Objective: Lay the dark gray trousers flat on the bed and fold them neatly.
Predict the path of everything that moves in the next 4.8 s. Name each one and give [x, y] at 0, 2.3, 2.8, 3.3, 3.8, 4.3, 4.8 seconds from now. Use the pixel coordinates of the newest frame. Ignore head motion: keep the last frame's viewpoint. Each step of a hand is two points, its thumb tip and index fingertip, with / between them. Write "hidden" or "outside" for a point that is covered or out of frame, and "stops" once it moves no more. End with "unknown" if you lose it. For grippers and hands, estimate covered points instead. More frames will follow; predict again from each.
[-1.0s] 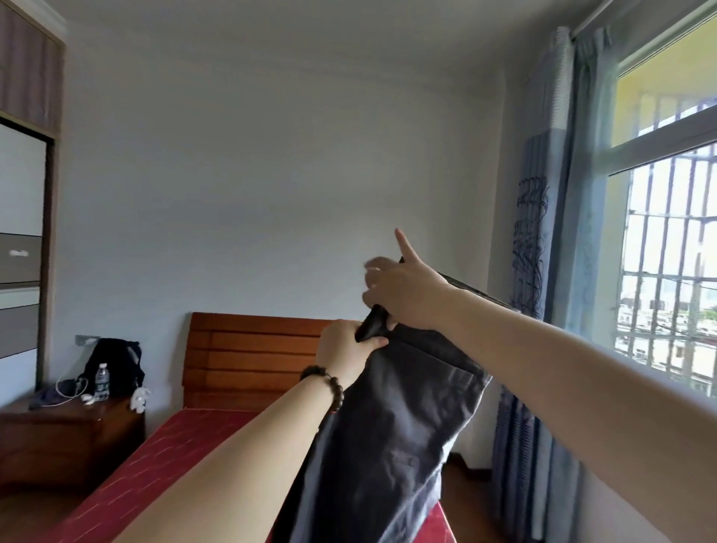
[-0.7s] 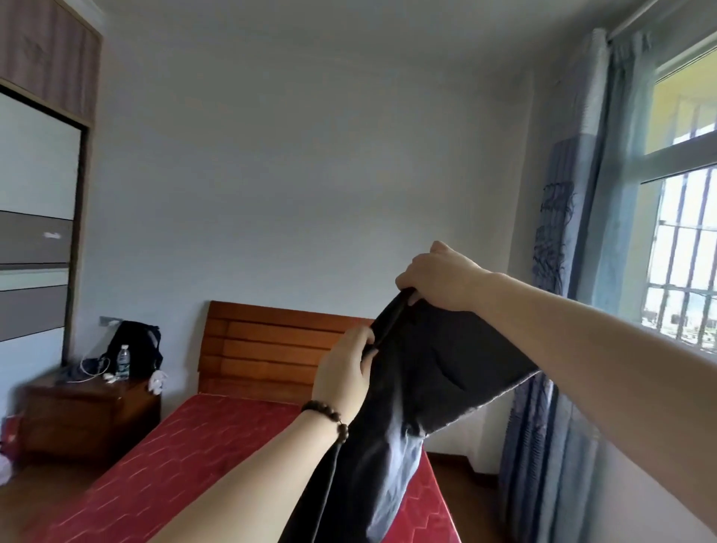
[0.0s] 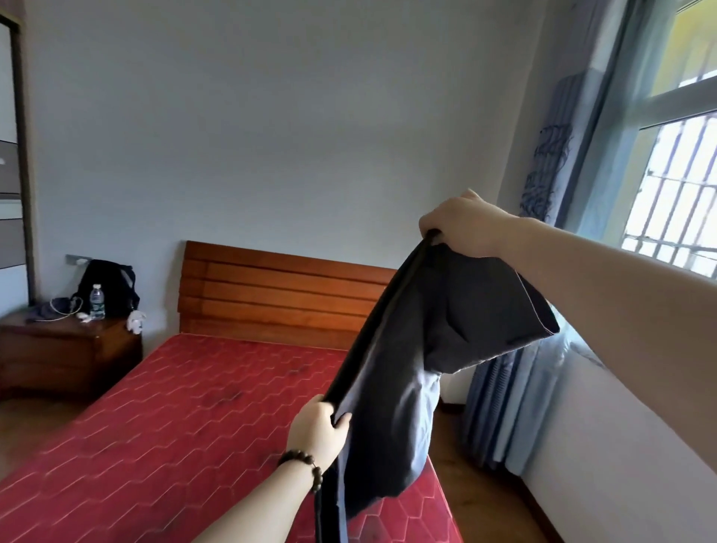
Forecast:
dark gray trousers: [403, 369] outside outside outside outside outside outside
left hand: [347, 406]/[335, 421] outside outside outside outside outside outside
right hand: [433, 232]/[435, 239] outside outside outside outside outside outside

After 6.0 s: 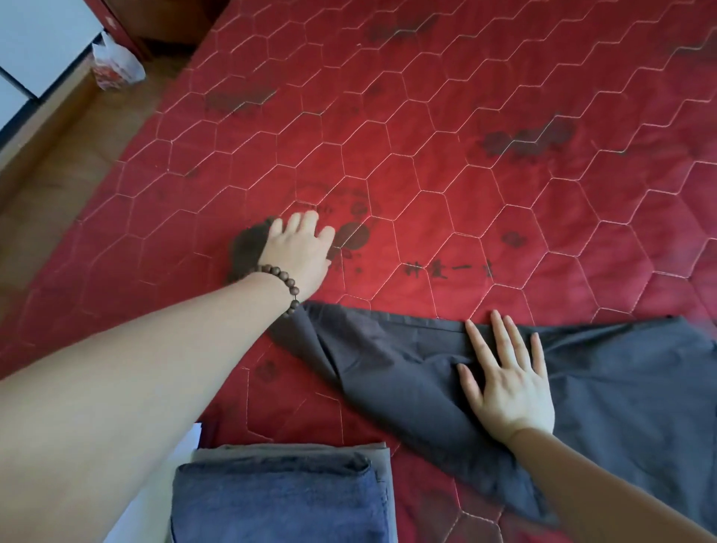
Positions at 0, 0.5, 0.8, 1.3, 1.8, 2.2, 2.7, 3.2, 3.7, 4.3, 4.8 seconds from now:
dark gray trousers: [527, 403] [551, 413] [551, 413] [540, 411] [563, 414] [565, 407] [510, 409] [458, 402] [437, 385] [459, 375] [445, 366]
left hand: [330, 261]/[327, 233] [412, 366]/[395, 306] [371, 364]/[355, 308] [312, 339]/[330, 310] [390, 412]/[387, 324] [311, 327]/[332, 312] [180, 306]/[209, 296] [205, 360]/[202, 310] [284, 307]/[286, 277] [315, 287]/[307, 281] [388, 327]/[393, 301]
right hand: [464, 365]/[474, 322] [465, 364]/[473, 322] [465, 364]/[473, 323] [457, 438]/[465, 379] [456, 431]/[447, 386] [452, 378]/[454, 365] [417, 403]/[406, 351] [347, 388]/[349, 351] [428, 324]/[443, 307] [428, 306]/[439, 306] [457, 360]/[473, 330]

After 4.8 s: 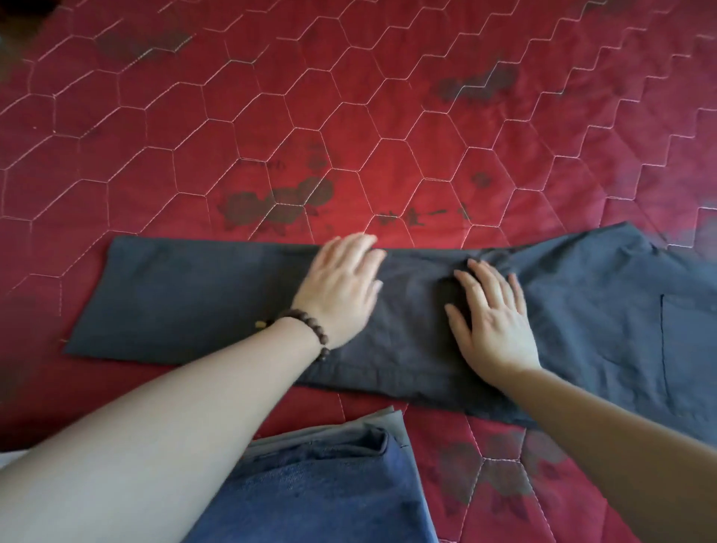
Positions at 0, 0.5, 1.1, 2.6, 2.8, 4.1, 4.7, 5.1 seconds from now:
dark gray trousers: [437, 325] [437, 325] [437, 325] [437, 325] [437, 325] [437, 325] [437, 325] [405, 319]
left hand: [375, 282]/[375, 254] [316, 280]/[289, 236] [169, 301]/[157, 260] [588, 323]/[579, 276] [588, 321]/[577, 276] [297, 313]/[285, 265] [142, 358]/[144, 297] [75, 335]/[118, 292]
right hand: [452, 304]/[460, 272] [426, 303]/[459, 264] [172, 320]/[186, 265] [633, 296]/[633, 263] outside [371, 325]/[375, 275] [143, 345]/[159, 290] [150, 368]/[166, 297]

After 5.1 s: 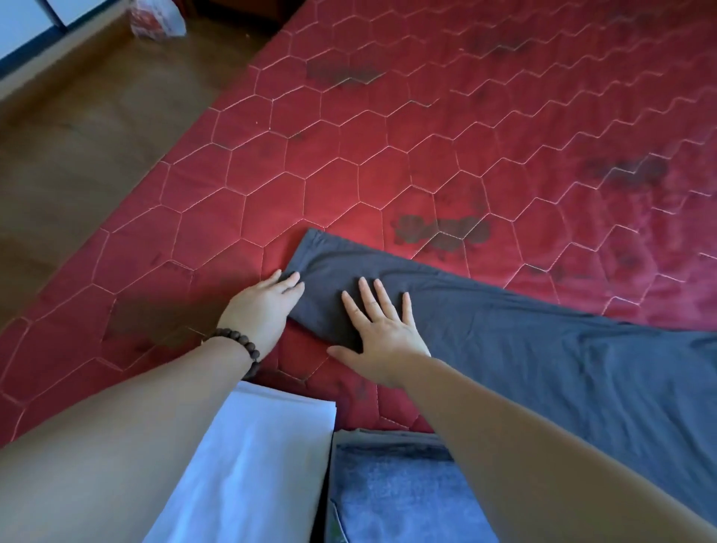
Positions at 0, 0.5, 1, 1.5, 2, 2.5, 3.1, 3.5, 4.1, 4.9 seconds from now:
dark gray trousers: [527, 364] [596, 370] [668, 417] [684, 435] [695, 435] outside outside stops
left hand: [272, 297]/[306, 271] [465, 340]/[429, 251] [607, 421]/[643, 370] [692, 481]/outside [687, 513]/outside outside outside outside/[677, 373] [679, 487]/outside [636, 493]/[698, 442]
right hand: [330, 342]/[345, 287] [500, 259]/[481, 266] outside outside outside outside outside outside outside [705, 452]/[691, 409]

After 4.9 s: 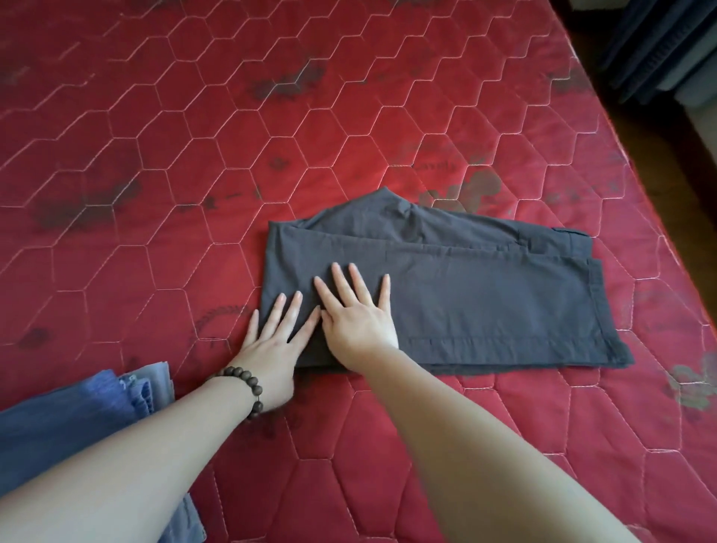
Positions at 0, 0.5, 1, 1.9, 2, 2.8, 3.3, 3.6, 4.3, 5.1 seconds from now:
dark gray trousers: [431, 291] [431, 291] [428, 286] [559, 230] [571, 252] [525, 286] [526, 285] [526, 285] [511, 312] [414, 492]
left hand: [283, 363]/[315, 300] [315, 309]/[309, 273] [304, 308]/[291, 282] [626, 299]/[627, 257] [598, 296]/[587, 256] [507, 321]/[493, 281] [523, 310]/[514, 263] [520, 305]/[508, 259] [467, 303]/[462, 276] [351, 529]/[347, 477]
right hand: [324, 306]/[321, 274] [459, 290]/[474, 258] [371, 308]/[381, 267] [569, 209]/[555, 206] [607, 217]/[591, 210] [603, 271]/[610, 282] [526, 282]/[524, 250] [530, 260]/[536, 228] [559, 297]/[581, 269] [464, 492]/[480, 443]

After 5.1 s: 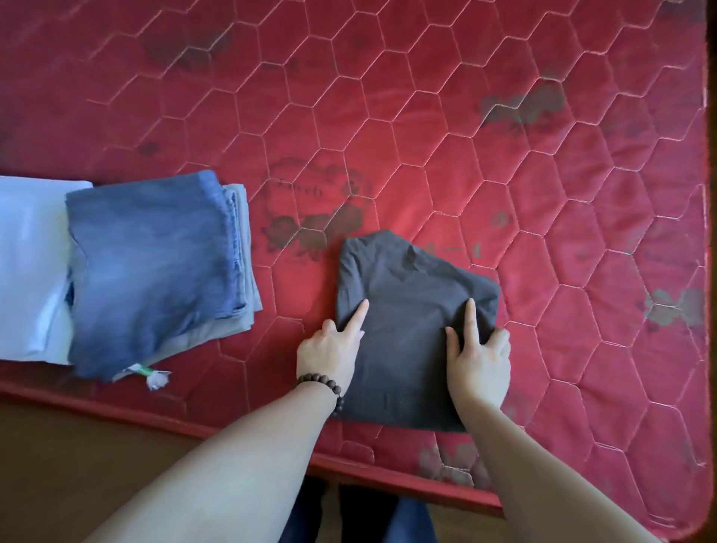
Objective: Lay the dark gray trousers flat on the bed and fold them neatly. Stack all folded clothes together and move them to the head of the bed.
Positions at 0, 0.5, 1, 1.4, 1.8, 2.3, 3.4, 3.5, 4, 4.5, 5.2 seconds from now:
dark gray trousers: [409, 336] [458, 317] stops
folded blue jeans and light gray garment stack: [157, 269] [157, 269] [263, 271] [260, 287] [282, 316] [367, 328] [418, 349] stops
left hand: [362, 331]/[366, 298] [189, 281]/[175, 244] [132, 284]/[107, 249] [151, 304]/[124, 265] [200, 343]/[176, 295] [304, 365]/[280, 298] [406, 318]/[400, 271] [405, 318]/[400, 271] [402, 324]/[397, 274] [382, 361]/[385, 323] [333, 339]/[338, 296]
right hand: [449, 330]/[472, 303] [227, 275]/[248, 236] [190, 264]/[193, 222] [211, 279]/[219, 238] [265, 321]/[275, 280] [401, 354]/[418, 306] [442, 319]/[461, 280] [443, 320]/[461, 280] [438, 329]/[456, 285] [434, 374]/[460, 328] [415, 361]/[438, 322]

